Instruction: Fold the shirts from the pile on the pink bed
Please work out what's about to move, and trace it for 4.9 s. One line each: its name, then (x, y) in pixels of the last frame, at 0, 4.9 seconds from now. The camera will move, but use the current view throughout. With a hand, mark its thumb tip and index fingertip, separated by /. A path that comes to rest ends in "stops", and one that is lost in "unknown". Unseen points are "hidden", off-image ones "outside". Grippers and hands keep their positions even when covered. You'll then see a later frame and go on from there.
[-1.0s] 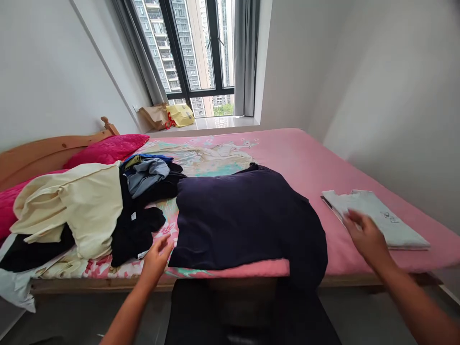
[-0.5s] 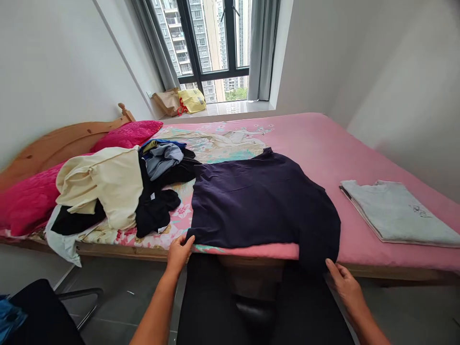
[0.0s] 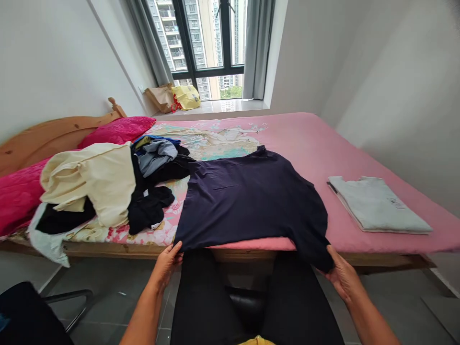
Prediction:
dark navy T-shirt: (250, 203) (227, 200)
left hand: (183, 243)/(181, 246) (160, 231)/(161, 237)
right hand: (325, 247)/(321, 246) (241, 182)/(245, 175)

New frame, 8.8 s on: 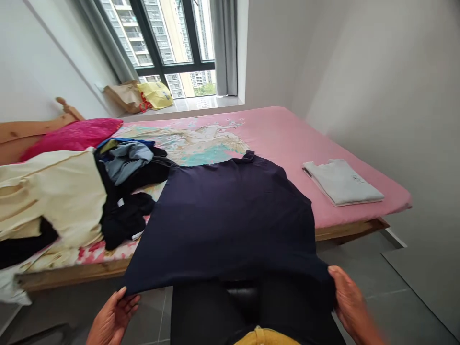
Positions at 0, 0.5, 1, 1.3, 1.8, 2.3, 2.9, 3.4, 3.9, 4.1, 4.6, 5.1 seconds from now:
dark navy T-shirt: (231, 222) (230, 227) (220, 192) (224, 193) (229, 194) (232, 195) (224, 200) (231, 200) (225, 202) (220, 203) (227, 197) (229, 196)
left hand: (128, 291)/(126, 291) (127, 295)/(122, 301) (140, 210)/(141, 214) (149, 228)/(146, 229) (150, 233)/(143, 239) (150, 230)/(146, 234) (150, 238)/(144, 237) (151, 240)/(146, 240) (153, 232)/(145, 233) (228, 222)/(227, 220) (249, 188)/(250, 188) (255, 190)/(252, 188)
right hand: (327, 269)/(324, 276) (333, 283)/(331, 289) unknown

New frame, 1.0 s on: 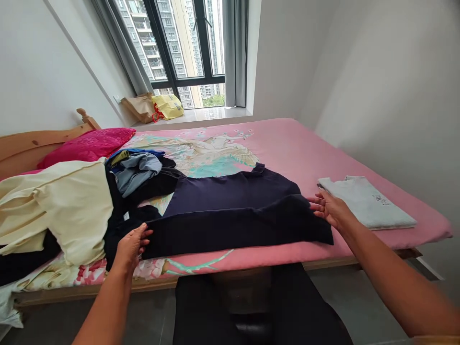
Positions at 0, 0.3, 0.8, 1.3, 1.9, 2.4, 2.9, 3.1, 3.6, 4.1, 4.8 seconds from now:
dark navy T-shirt: (231, 209) (236, 212) (241, 212) (245, 214) (236, 219) (244, 219) (237, 222) (231, 221) (240, 216) (242, 214) (239, 212)
left hand: (148, 227)/(148, 231) (155, 246)/(152, 247) (156, 253)/(149, 258) (156, 249)/(152, 253) (156, 259)/(149, 256) (157, 261)/(152, 260) (160, 252)/(151, 252) (241, 248)/(240, 244) (262, 206)/(263, 206) (269, 209)/(266, 207) (263, 209)/(263, 208)

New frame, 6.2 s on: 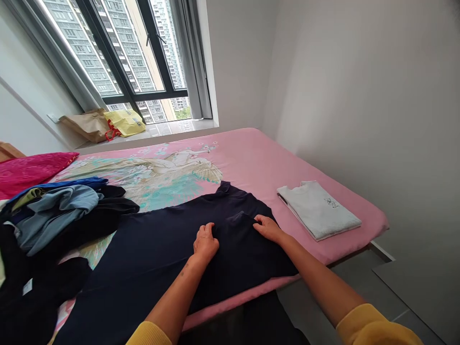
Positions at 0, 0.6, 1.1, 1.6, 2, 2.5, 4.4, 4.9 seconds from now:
dark navy T-shirt: (187, 255) (204, 249) (200, 254) (190, 250) (185, 256) (185, 257) (210, 254) (201, 260)
left hand: (213, 239)/(215, 224) (240, 220)/(242, 216) (239, 210)/(239, 211) (234, 276)/(239, 277) (215, 252)/(216, 237) (218, 247)/(220, 232) (100, 305)/(111, 275) (79, 319)/(72, 328)
right hand: (255, 225)/(255, 227) (257, 226)/(256, 226) (248, 246)/(244, 242) (239, 274)/(233, 253) (240, 282)/(236, 261) (243, 254)/(246, 268) (270, 253)/(282, 254) unknown

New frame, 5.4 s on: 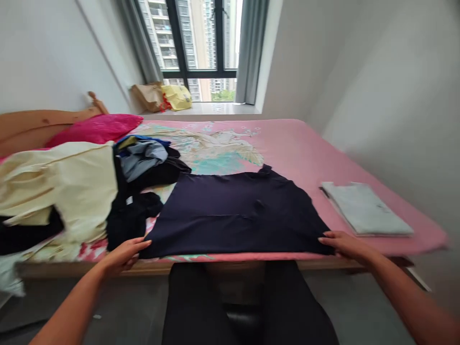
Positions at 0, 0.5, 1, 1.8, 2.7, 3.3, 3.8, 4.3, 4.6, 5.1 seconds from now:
left hand: (154, 240)/(149, 244) (155, 229)/(151, 233) (156, 240)/(150, 243) (159, 245)/(155, 247) (211, 236)/(221, 229) (243, 236)/(248, 224) (245, 235)/(249, 221) (244, 237)/(249, 222) (230, 234)/(234, 217) (199, 199)/(196, 191)
right hand: (318, 239)/(323, 241) (325, 233)/(325, 237) (328, 237)/(334, 247) (330, 241)/(333, 245) (257, 242)/(248, 238) (258, 242)/(253, 228) (348, 233)/(340, 227) (297, 217)/(291, 213) (284, 210)/(280, 202) (264, 198)/(263, 192)

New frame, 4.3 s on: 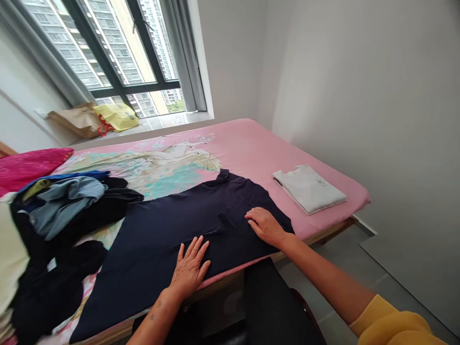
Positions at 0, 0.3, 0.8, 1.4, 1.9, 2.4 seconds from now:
dark navy T-shirt: (188, 234) (188, 234) (188, 234) (183, 211) (179, 215) (175, 220)
left hand: (207, 260)/(210, 242) (192, 263)/(193, 242) (153, 233)/(149, 224) (141, 208)/(138, 203) (139, 212)/(142, 203) (139, 212)/(144, 206)
right hand: (250, 222)/(245, 219) (243, 216)/(239, 208) (224, 208)/(223, 201) (222, 182)/(223, 178) (222, 183)/(213, 178) (226, 180)/(222, 177)

